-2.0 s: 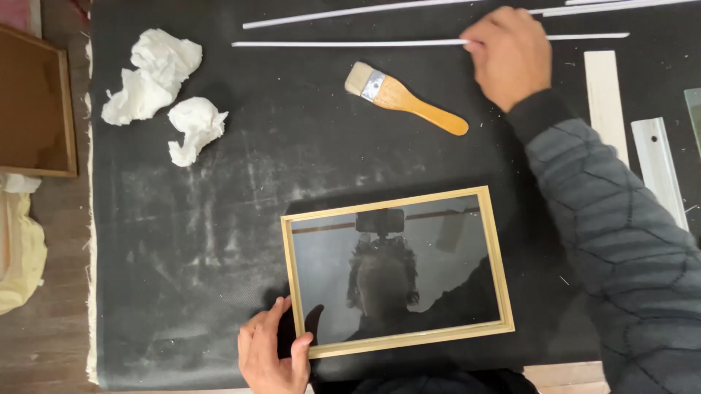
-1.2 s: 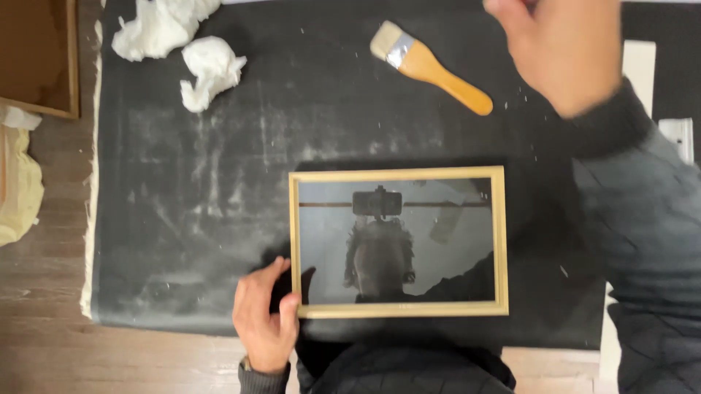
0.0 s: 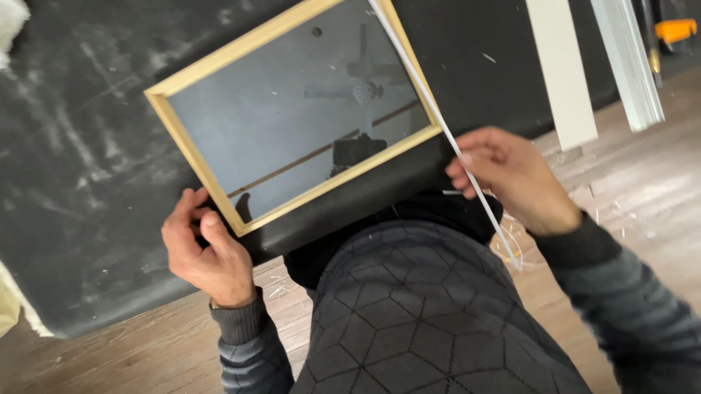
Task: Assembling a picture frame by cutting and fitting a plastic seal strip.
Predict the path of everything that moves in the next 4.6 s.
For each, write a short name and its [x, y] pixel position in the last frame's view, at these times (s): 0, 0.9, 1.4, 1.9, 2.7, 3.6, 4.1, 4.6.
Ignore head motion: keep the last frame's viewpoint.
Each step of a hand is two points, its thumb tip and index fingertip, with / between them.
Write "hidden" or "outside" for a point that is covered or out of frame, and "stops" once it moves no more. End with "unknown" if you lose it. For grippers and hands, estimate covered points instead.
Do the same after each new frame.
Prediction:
long white plastic strip: [439, 118] outside outside outside hidden hidden hidden hidden
white plastic seal strip: hidden hidden hidden hidden [473, 84] [434, 121] [424, 126] [423, 128]
left hand: [206, 210]/[191, 193] [256, 209]/[190, 180] [267, 196]/[173, 165] [250, 200]/[162, 172] [160, 273]/[148, 267] [250, 230]/[231, 223] [387, 161]/[377, 138] [402, 140]/[406, 128]
right hand: [467, 158]/[458, 150] outside outside unknown

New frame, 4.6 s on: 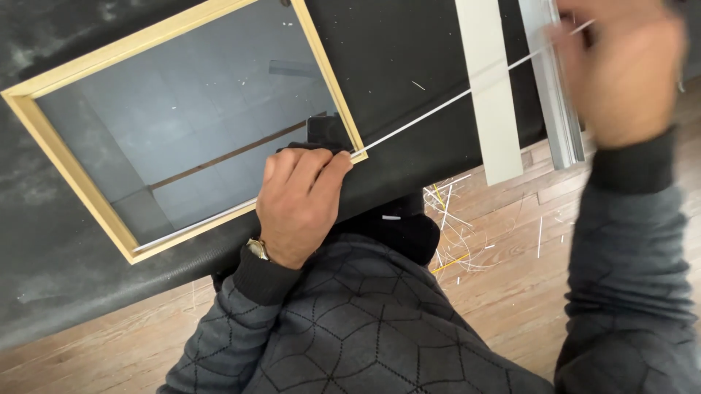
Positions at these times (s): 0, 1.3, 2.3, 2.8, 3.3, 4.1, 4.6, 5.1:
white plastic seal strip: [378, 142] [372, 147] [365, 150] [382, 137] [386, 138] [379, 147] [379, 145] [472, 102]
yellow and black utility knife: hidden [562, 49] [373, 125] [396, 199] [403, 201] [394, 209] [397, 212] [405, 206]
left hand: [345, 164]/[346, 154] [346, 161]/[340, 153] [348, 159]/[342, 150] [350, 152]/[342, 144] [350, 152]/[344, 141] [358, 152]/[341, 149] stops
right hand: [559, 44]/[573, 23] [605, 48]/[595, 49] [353, 135]/[363, 125] [373, 192]/[386, 159] [377, 201]/[390, 177] [375, 204]/[384, 185] [376, 207]/[385, 184] [383, 207]/[398, 178]

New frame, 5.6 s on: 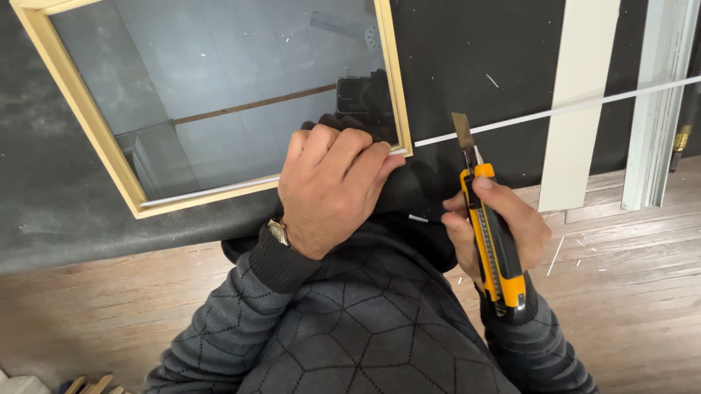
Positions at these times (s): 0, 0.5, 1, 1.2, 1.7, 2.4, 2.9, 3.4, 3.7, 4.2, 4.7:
white plastic seal strip: [559, 111] [559, 111] [559, 111] [559, 111] [559, 111] [559, 111] [559, 111] [532, 142] [527, 139] [475, 167] outside
cut length of white seal strip: [272, 177] [272, 187] [279, 191] [279, 191] [257, 218] [267, 210] [292, 203] [278, 204] [297, 206] stops
yellow and black utility knife: [491, 228] [538, 241] [604, 249] [615, 293] [578, 272] [478, 234] [432, 219] [542, 131] [561, 137] [502, 202] outside
left hand: [401, 157]/[386, 146] [395, 158]/[381, 148] [180, 191]/[171, 195] [135, 235]/[84, 226] [207, 242]/[179, 229] [255, 234]/[228, 217] [290, 220]/[279, 191] [285, 219]/[263, 196] [296, 212]/[271, 187] [300, 239]/[296, 220] [89, 108]/[41, 96]
right hand: [446, 215]/[482, 181] [499, 230]/[542, 193] [557, 243]/[613, 215] [591, 245]/[569, 225] [541, 213]/[522, 200] [410, 244]/[449, 178] [350, 225]/[382, 187] [541, 149]/[563, 112] [568, 165]/[579, 135] [513, 198]/[489, 165] outside

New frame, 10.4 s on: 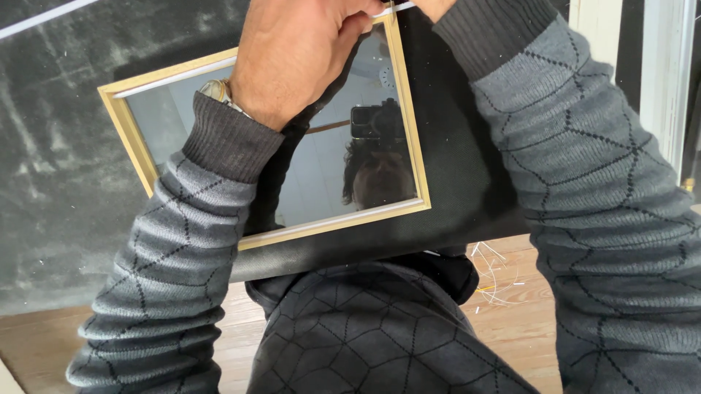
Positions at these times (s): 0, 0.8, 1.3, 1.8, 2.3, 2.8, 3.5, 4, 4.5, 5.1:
white plastic seal strip: [232, 62] [226, 62] [232, 39] [337, 117] [431, 186] [463, 195] [469, 194] [470, 192] [467, 195] [434, 227]
yellow and black utility knife: hidden hidden [602, 57] [581, 164] [565, 241] [549, 231] [548, 230] [545, 227] [546, 227] [606, 285]
left hand: [362, 21]/[366, 11] [368, 21]/[371, 3] [376, 9]/outside [540, 165]/[573, 138] [516, 180]/[550, 158] [519, 176]/[550, 155] [505, 177]/[546, 158] [512, 175]/[547, 156] [508, 176]/[541, 157] [514, 219]/[546, 193]

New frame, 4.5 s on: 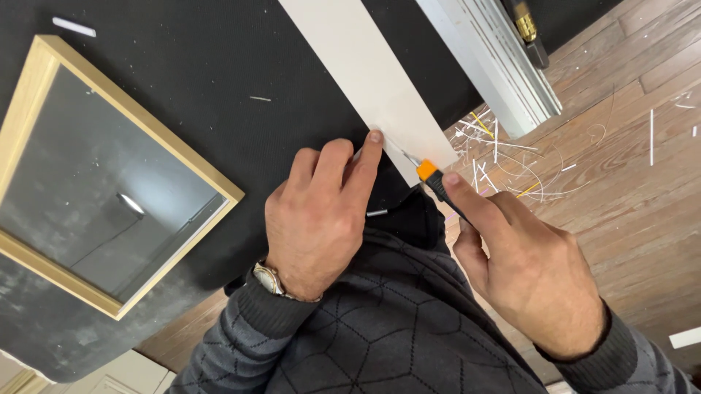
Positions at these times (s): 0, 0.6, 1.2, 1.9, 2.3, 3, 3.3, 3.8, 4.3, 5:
white plastic seal strip: [301, 219] [273, 270] [163, 392] [164, 386] [211, 310] outside outside outside outside outside
yellow and black utility knife: [447, 193] [550, 235] [256, 279] [226, 326] [261, 326] [239, 332] [241, 389] [223, 362] outside outside
left hand: [356, 168]/[374, 131] [364, 220]/[372, 183] [219, 371]/[189, 364] outside outside outside outside outside outside outside
right hand: [465, 231]/[454, 177] [506, 259]/[525, 229] [253, 313]/[248, 288] [234, 329]/[237, 315] [256, 319]/[267, 307] [245, 346]/[227, 332] [245, 383]/[182, 359] [225, 371]/[218, 358] outside outside

